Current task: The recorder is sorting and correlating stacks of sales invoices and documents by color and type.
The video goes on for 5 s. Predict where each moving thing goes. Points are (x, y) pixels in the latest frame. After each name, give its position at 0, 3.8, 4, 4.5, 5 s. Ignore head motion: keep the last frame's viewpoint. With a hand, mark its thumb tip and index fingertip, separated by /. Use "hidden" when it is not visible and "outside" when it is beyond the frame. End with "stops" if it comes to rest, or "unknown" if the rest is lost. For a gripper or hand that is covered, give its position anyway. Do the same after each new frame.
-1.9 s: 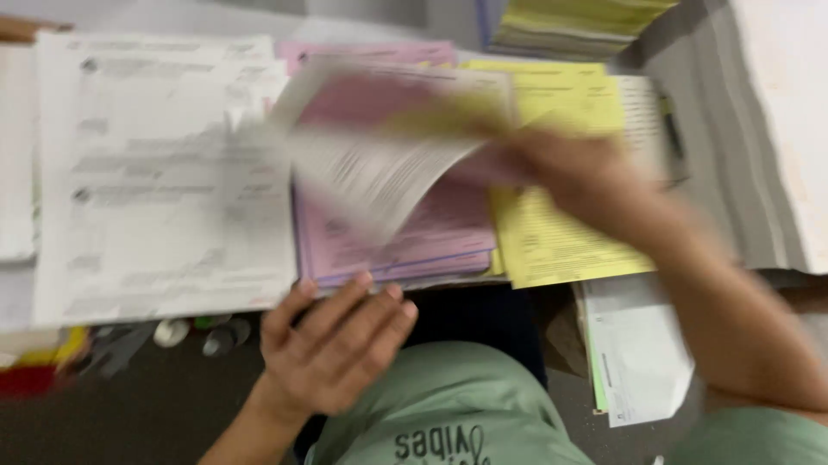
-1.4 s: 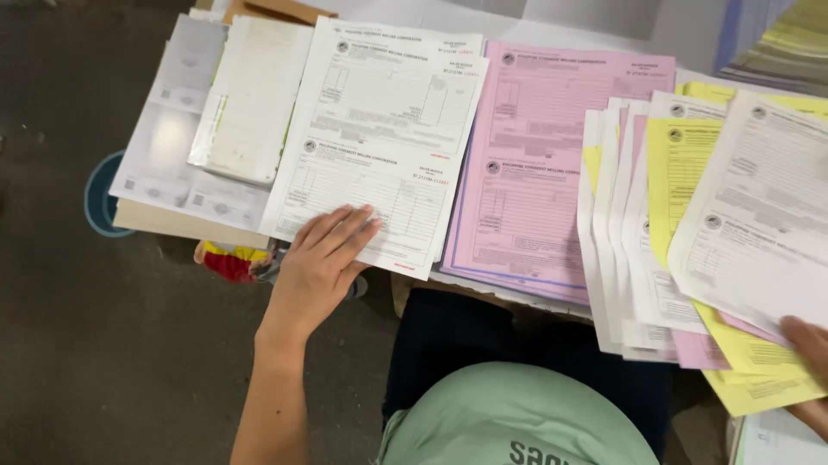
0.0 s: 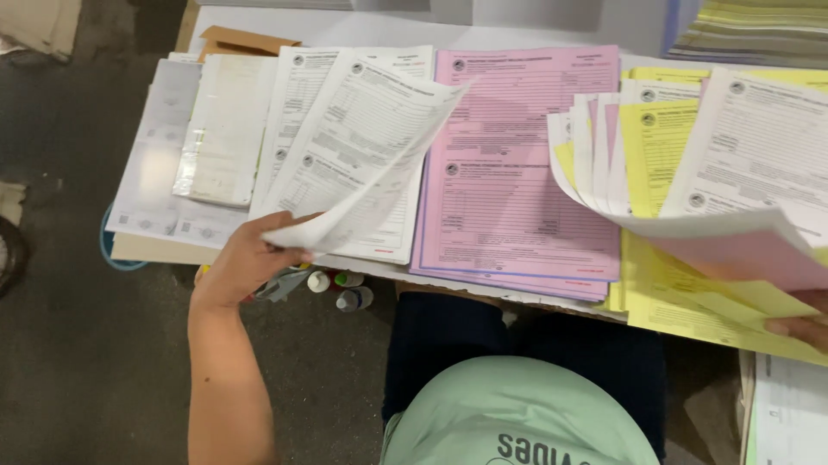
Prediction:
bundle of white, pink and yellow invoices: (705, 207) hidden hidden hidden (738, 180)
white invoice sheet: (356, 161) (199, 130) (222, 122) (217, 114) (373, 91)
left hand: (310, 254)/(311, 235) (322, 225)/(173, 194) (288, 204)/(192, 178) (239, 190)/(140, 178) (414, 200)/(437, 168)

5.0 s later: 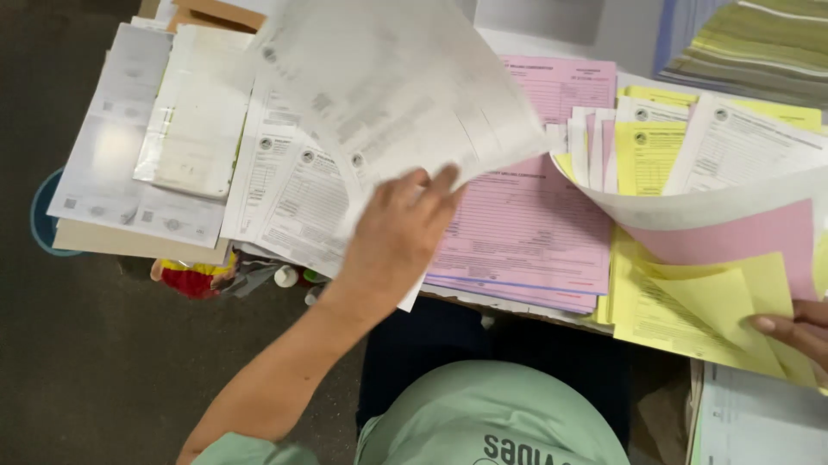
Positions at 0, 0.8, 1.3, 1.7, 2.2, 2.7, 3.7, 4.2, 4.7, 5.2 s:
bundle of white, pink and yellow invoices: (705, 220) (710, 219) (785, 186) (764, 174) outside (673, 210) hidden hidden (770, 186) (789, 201)
white invoice sheet: (395, 97) (462, 147) (503, 173) (492, 166) (548, 128) hidden hidden hidden hidden hidden
white invoice sheet: (317, 194) (317, 194) (317, 194) (317, 194) (317, 194) (317, 194) (334, 118) (352, 170) (417, 152) (499, 180)
pink invoice sheet: (530, 194) (530, 194) (530, 194) (530, 194) (560, 151) hidden hidden hidden hidden hidden
left hand: (418, 215)/(447, 184) (461, 256)/(470, 244) (478, 292)/(482, 277) (484, 279)/(469, 270) (506, 205)/(505, 188) (713, 361)/(723, 332) (376, 223)/(361, 147) (288, 267)/(301, 242) (415, 251)/(448, 222) (478, 299)/(485, 288)
right hand: (762, 332)/(753, 329) (773, 301)/(768, 303) outside outside outside (758, 330)/(768, 331) unknown

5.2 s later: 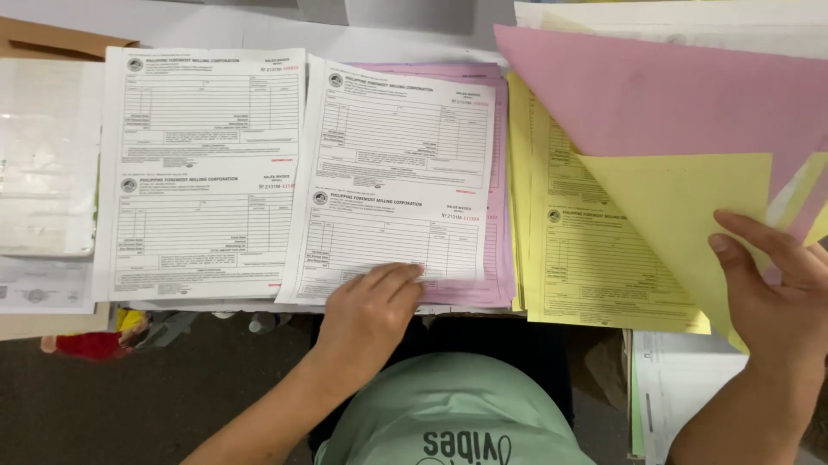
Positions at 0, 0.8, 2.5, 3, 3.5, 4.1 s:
bundle of white, pink and yellow invoices: (679, 155) outside hidden hidden (625, 127) (650, 133)
white invoice sheet: (395, 181) (446, 130) hidden hidden hidden hidden
white invoice sheet: (204, 174) (204, 174) (204, 174) (204, 180) (207, 118) (399, 120)
pink invoice sheet: (498, 207) (520, 81) hidden hidden hidden hidden
left hand: (407, 300)/(413, 287) (490, 240)/(551, 197) (315, 258)/(291, 186) (179, 300)/(186, 270) (238, 235)/(253, 209) (351, 229)/(370, 198)
right hand: (715, 238)/(725, 221) outside unknown

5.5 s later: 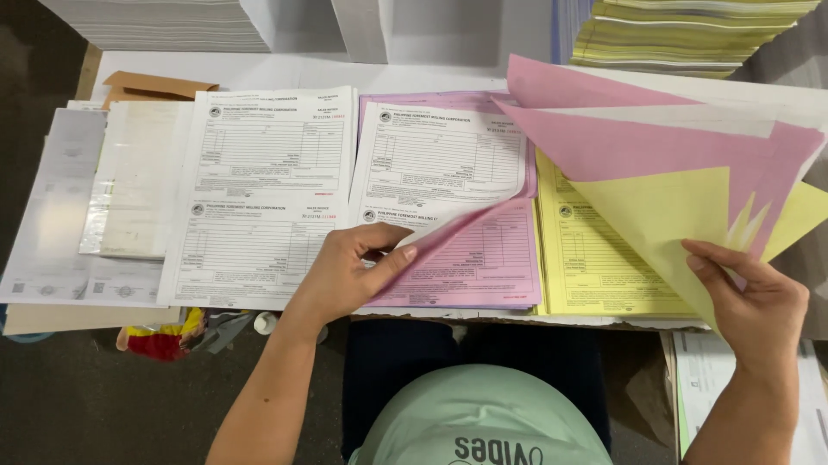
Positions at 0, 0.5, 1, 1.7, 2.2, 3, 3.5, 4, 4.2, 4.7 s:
bundle of white, pink and yellow invoices: (666, 168) (684, 163) (826, 181) (592, 187) (588, 185) (590, 191) (600, 88) (502, 234) (506, 234) (591, 209)
white invoice sheet: (440, 168) (509, 182) (575, 195) hidden hidden hidden hidden hidden hidden hidden
pink invoice sheet: (459, 226) (429, 160) hidden hidden hidden hidden hidden hidden hidden hidden
left hand: (416, 251)/(419, 242) (363, 222)/(365, 177) (587, 288)/(605, 269) (596, 304)/(598, 298) (609, 288)/(609, 283) (635, 308)/(648, 290) (519, 234)/(458, 152) (420, 218)/(386, 168) (421, 229)/(382, 162) (411, 274)/(296, 209)
right hand: (694, 257)/(696, 249) (735, 230)/(728, 219) (757, 283)/outside (664, 318)/(642, 296) (656, 308)/(641, 274) (665, 273)/(660, 256) (788, 188)/(751, 150) (619, 212)/(690, 134) (619, 234)/(714, 163) (679, 262)/(794, 238)

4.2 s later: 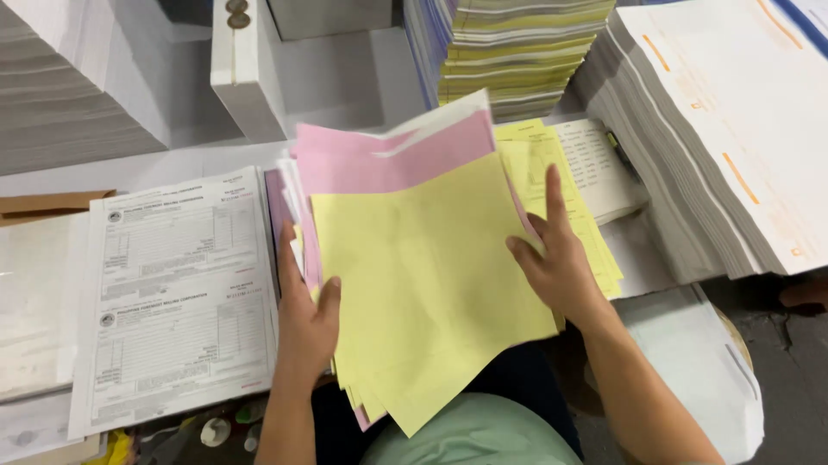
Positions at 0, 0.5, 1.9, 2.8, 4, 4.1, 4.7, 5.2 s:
bundle of white, pink and yellow invoices: (414, 265) (460, 228) (408, 278) (450, 239) (443, 239) (456, 235) (436, 227) (436, 253)
left hand: (336, 277)/(282, 223) (316, 321)/(182, 285) (338, 283)/(313, 248) (308, 310)/(274, 271) (329, 301)/(325, 274) (312, 289)/(295, 262) (316, 276)/(298, 243) (298, 306)/(274, 273)
right hand: (511, 243)/(560, 170) (550, 255)/(619, 217) (475, 267)/(490, 219) (554, 268)/(576, 238) (517, 275)/(529, 252) (525, 259)/(534, 240) (527, 258)/(534, 221) (541, 270)/(559, 235)

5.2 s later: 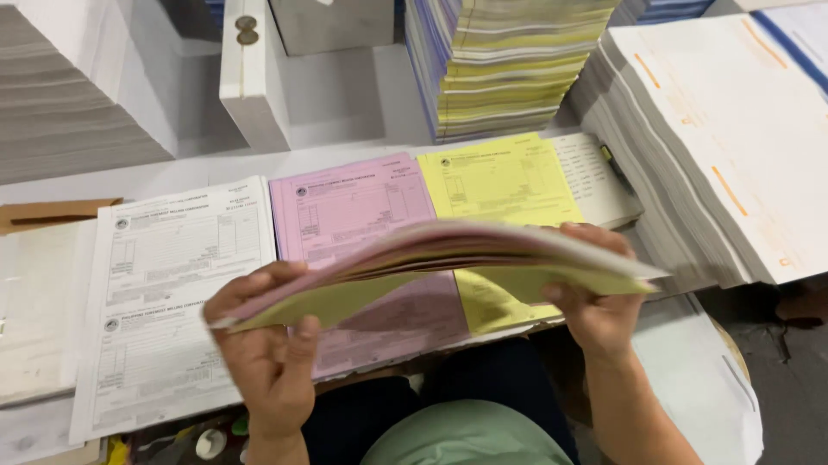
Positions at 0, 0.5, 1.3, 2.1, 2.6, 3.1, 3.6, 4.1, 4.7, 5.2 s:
bundle of white, pink and yellow invoices: (440, 258) (506, 291) (463, 216) (440, 228) (493, 267) (443, 250) (425, 239) (425, 263) (433, 269) (450, 259)
left hand: (310, 310)/(286, 279) (430, 278)/(420, 268) (379, 275)/(333, 233) (356, 283)/(345, 261) (392, 260)/(357, 242) (354, 297)/(343, 270) (326, 295)/(314, 276) (340, 258)/(325, 226) (312, 304)/(297, 285) (371, 301)/(360, 287)
right hand: (540, 274)/(555, 240) (545, 248)/(588, 194) (518, 247)/(536, 222) (512, 249)/(552, 208) (600, 246)/(609, 225) (504, 281)/(517, 262) (514, 271)/(513, 254) (494, 240)/(495, 209) (517, 262)/(526, 239) (480, 265)/(511, 201)

